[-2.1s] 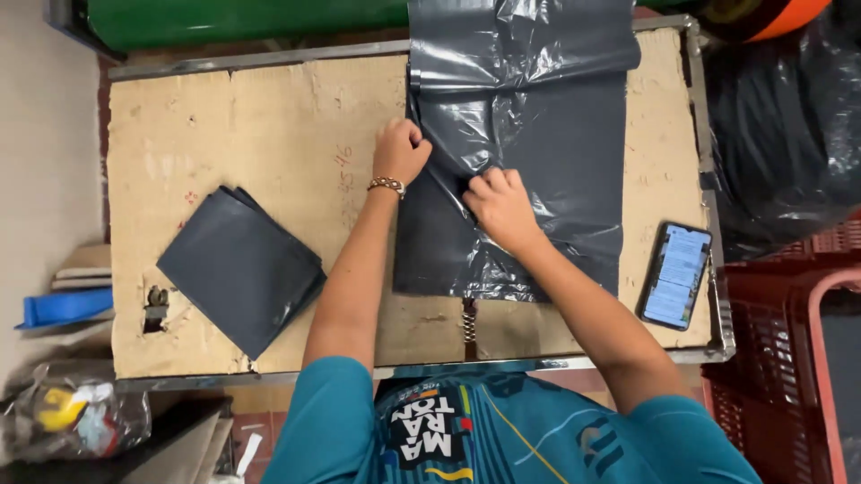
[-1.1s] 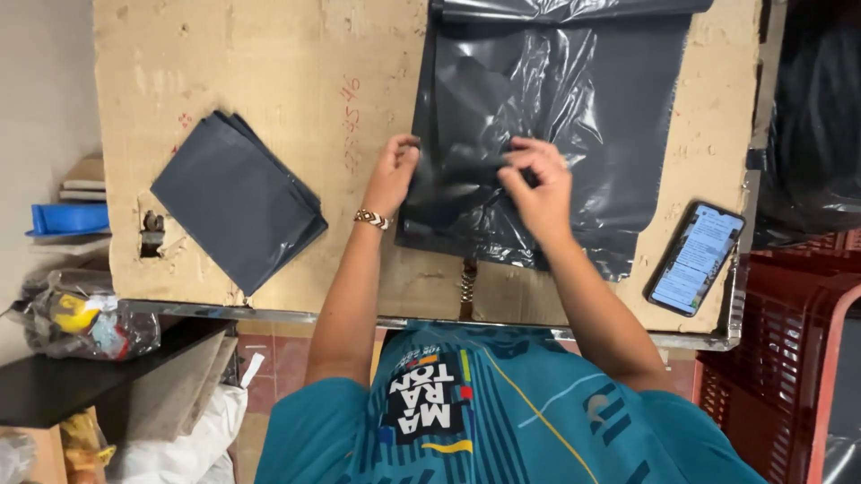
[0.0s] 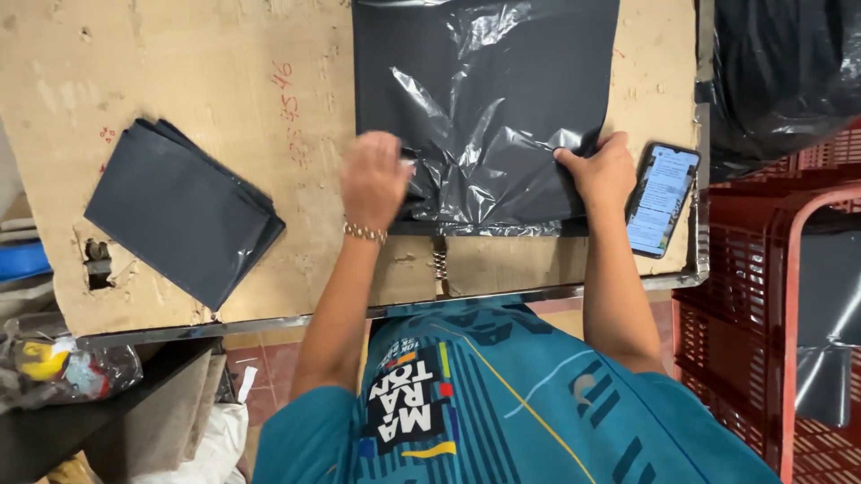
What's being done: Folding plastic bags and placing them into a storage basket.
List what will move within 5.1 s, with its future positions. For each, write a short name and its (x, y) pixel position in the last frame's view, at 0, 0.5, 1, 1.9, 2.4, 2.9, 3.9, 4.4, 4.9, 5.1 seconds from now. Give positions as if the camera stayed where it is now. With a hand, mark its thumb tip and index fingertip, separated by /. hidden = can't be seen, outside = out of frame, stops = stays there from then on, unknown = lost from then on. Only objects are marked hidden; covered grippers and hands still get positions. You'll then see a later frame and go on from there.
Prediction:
black plastic bag: (482, 108) (472, 122) (464, 166) (453, 173) (453, 133) (451, 137) (428, 105) (417, 114) (414, 107) (418, 96)
left hand: (413, 165)/(400, 140) (448, 259)/(427, 196) (323, 229)/(339, 222) (298, 86)/(316, 85) outside/(339, 6) (244, 61)/(343, 79) (353, 228)/(345, 229) (330, 231)/(321, 228) (321, 196)/(313, 192) (329, 181)/(306, 184)
right hand: (556, 156)/(604, 147) (548, 183)/(595, 124) (580, 207)/(586, 179) (587, 212)/(600, 201) (582, 315)/(569, 328) (644, 165)/(641, 135) (549, 239)/(575, 224) (541, 234)/(560, 230) (548, 195)/(559, 197) (544, 172)/(560, 187)

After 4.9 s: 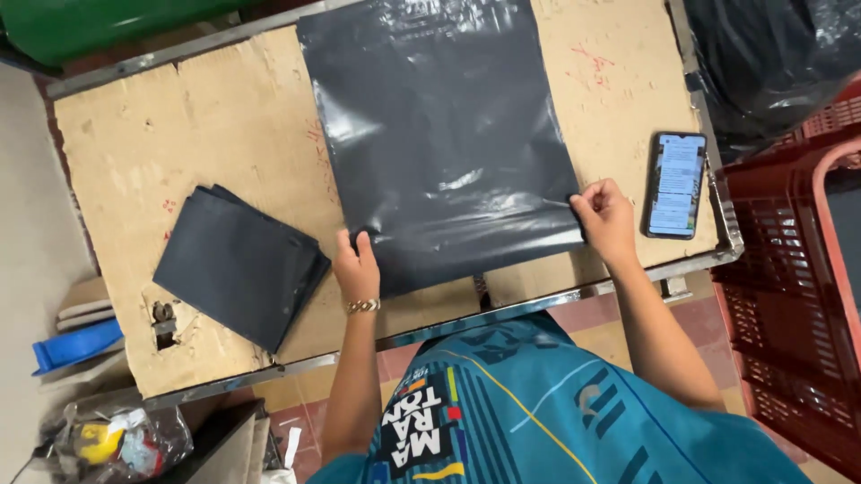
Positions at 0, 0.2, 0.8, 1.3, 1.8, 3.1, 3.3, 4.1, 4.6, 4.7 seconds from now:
black plastic bag: (437, 141) (438, 132) (442, 128) (451, 199) (461, 211) (527, 201) (536, 213) (238, 265) (256, 286) (271, 279)
left hand: (364, 235)/(356, 233) (369, 220)/(348, 227) (457, 138)/(444, 114) (311, 137)/(347, 140) (385, 225)/(358, 210) (478, 176)/(453, 168) (485, 182)/(477, 175) (191, 236)/(168, 237) (237, 244)/(220, 219) (246, 248)/(225, 219)
right hand: (573, 198)/(584, 198) (564, 178)/(581, 190) (494, 34)/(504, 18) (541, 195)/(546, 196) (572, 215)/(555, 213) (562, 257)/(558, 266) (566, 258)/(562, 259) (282, 294)/(291, 280) (261, 272)/(284, 228) (293, 267)/(317, 258)

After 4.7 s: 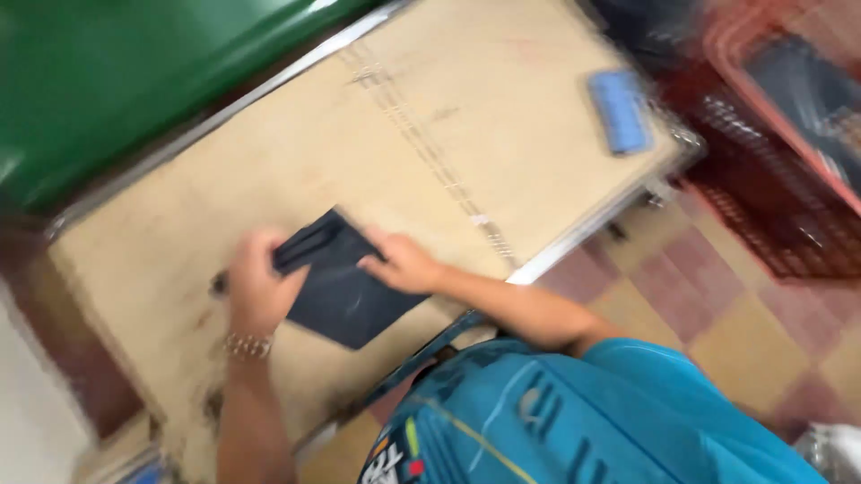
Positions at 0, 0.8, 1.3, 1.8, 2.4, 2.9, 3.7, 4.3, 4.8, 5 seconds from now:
black plastic bag: (343, 280) outside hidden hidden hidden hidden hidden hidden hidden hidden
black plastic bag: hidden hidden (89, 4) (166, 150) (311, 415) (271, 293) (261, 267) (280, 255) (284, 307) (308, 307)
black plastic bag: hidden hidden outside (404, 35) (460, 155) stops
left hand: (311, 260)/(289, 235) (362, 215)/(359, 214) (174, 185)/(215, 173) (228, 290)/(243, 295) outside (151, 361)/(136, 368) (260, 401)/(237, 417) (275, 263)/(277, 256) (134, 326)/(186, 305) (194, 329)/(193, 327)
right hand: (359, 259)/(375, 249) (819, 110)/(844, 96) (419, 15)/(401, 39) (479, 160)/(481, 163) (448, 377)/(438, 382) (367, 221)/(379, 213) (407, 262)/(410, 230) (291, 137)/(282, 105) (364, 271)/(369, 264) (391, 287)/(395, 281)

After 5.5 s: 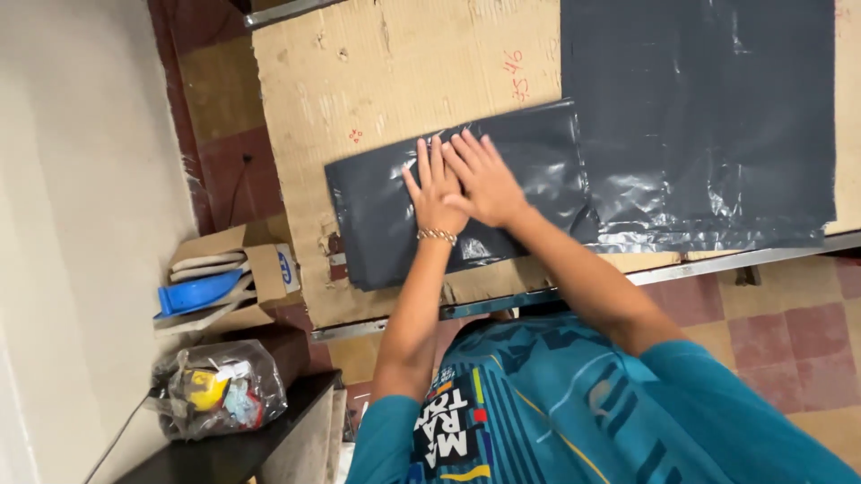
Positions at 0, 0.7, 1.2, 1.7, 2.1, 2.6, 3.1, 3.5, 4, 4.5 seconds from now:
black plastic bag: (460, 195) (461, 185) (478, 206) (454, 207) (446, 210) stops
black plastic bag: (700, 121) (700, 121) (700, 121) (701, 119) (677, 101) (673, 92) (682, 95) (717, 38) outside (653, 57)
left hand: (470, 183)/(445, 148) (419, 281)/(409, 279) (389, 189)/(409, 213) (396, 201)/(383, 197) (600, 222)/(603, 180) (585, 195)/(565, 190) (580, 188)/(569, 175) (637, 200)/(629, 177) (580, 346)/(560, 342) outside
right hand: (443, 207)/(446, 148) (446, 291)/(427, 251) (513, 273)/(506, 283) (617, 229)/(613, 227) (782, 172)/(850, 170) (813, 156)/(845, 143) (818, 172)/(838, 125) outside outside outside

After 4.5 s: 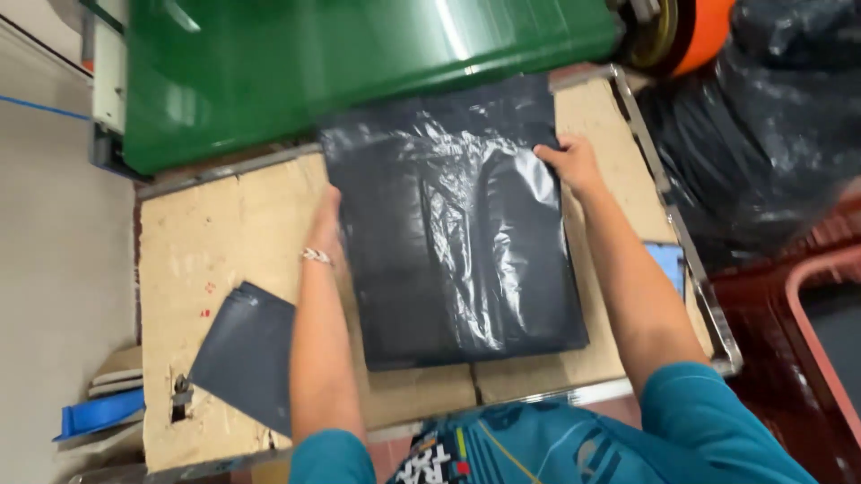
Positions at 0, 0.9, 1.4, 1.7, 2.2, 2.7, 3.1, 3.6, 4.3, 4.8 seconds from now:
black plastic bag: (457, 226) (463, 210) (459, 273) (456, 275) (459, 281) (475, 289) (519, 309) (536, 291) (329, 356) (273, 352)
left hand: (343, 183)/(344, 186) (418, 184)/(444, 194) (344, 261)/(357, 249) (377, 349)/(380, 319) (377, 357)/(379, 354) (433, 380)/(427, 387) (498, 305)/(494, 326) (481, 268)/(463, 260) (262, 373)/(232, 369) (229, 328)/(215, 332)
right hand: (536, 150)/(545, 148) (509, 133)/(515, 120) (559, 290)/(549, 271) (556, 309)/(542, 284) (566, 324)/(553, 315) (489, 367)/(472, 342) (524, 392)/(511, 384) (577, 335)/(567, 341) (395, 373)/(401, 337) (309, 376)/(317, 358)

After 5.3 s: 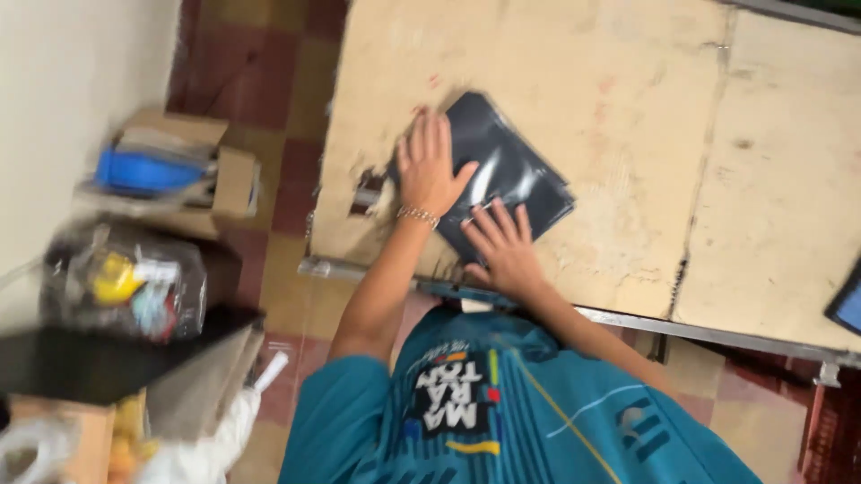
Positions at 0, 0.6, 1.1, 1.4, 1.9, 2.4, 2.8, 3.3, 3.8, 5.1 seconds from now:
black plastic bag: (491, 172) (562, 222) outside outside outside outside outside outside outside outside
smartphone with spotted case: (848, 298) (848, 298) (848, 298) (848, 298) (851, 269) outside (807, 244) outside outside outside
left hand: (475, 165)/(444, 116) (509, 165)/(503, 138) outside outside outside outside outside outside outside outside
right hand: (461, 267)/(461, 223) (573, 217)/(615, 166) outside outside outside outside outside outside outside outside

